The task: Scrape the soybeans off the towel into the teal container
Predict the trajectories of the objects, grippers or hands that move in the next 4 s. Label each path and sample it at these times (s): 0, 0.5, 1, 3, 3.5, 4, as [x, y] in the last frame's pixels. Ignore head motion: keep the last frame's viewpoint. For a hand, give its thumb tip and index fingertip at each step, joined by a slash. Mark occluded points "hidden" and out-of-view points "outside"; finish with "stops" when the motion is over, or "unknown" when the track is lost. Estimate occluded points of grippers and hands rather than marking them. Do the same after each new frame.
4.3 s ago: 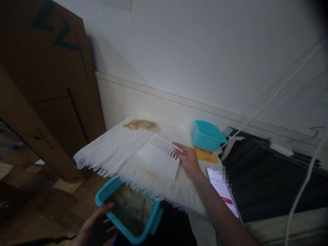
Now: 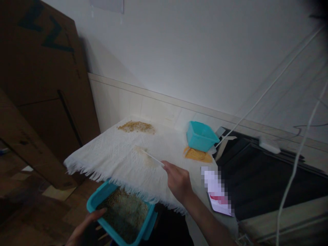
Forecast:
white slotted plastic scraper: [154, 159] [177, 163] [169, 176] [162, 171] stops
right hand: [167, 168]/[158, 164] [188, 155]/[187, 154] [179, 166]/[178, 164] [174, 161]/[173, 158] [171, 160]/[171, 159] [173, 160]/[173, 157]

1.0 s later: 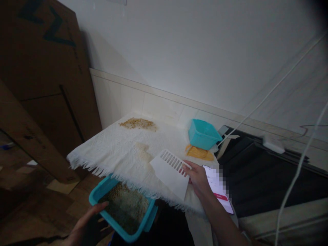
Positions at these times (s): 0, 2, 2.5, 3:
white slotted plastic scraper: [171, 173] [163, 167] stops
right hand: [180, 164]/[180, 161] [176, 158]/[175, 155] [172, 157]/[172, 156] [175, 157]/[175, 154]

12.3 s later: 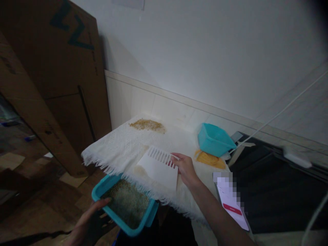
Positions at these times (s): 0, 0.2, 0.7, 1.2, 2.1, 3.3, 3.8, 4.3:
white slotted plastic scraper: [159, 168] [154, 174] [164, 138] [149, 154] [148, 162] [151, 163] [152, 163] [148, 157]
small pile of pale grains: [140, 170] [133, 186] hidden hidden hidden hidden hidden hidden
right hand: [168, 156]/[168, 155] [164, 160]/[164, 158] [171, 136]/[171, 132] [160, 159]/[154, 158] [160, 166]/[153, 164] [162, 155]/[162, 157] [165, 154]/[165, 156] [161, 150]/[161, 153]

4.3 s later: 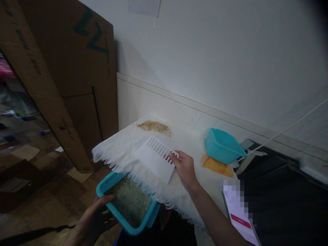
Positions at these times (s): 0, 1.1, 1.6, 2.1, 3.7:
white slotted plastic scraper: [156, 159] [153, 157] [149, 165] [171, 161] [154, 166]
right hand: [169, 152]/[169, 155] [164, 161]/[157, 158] [167, 170]/[160, 166] [181, 157]/[182, 154] [163, 158]/[164, 155]

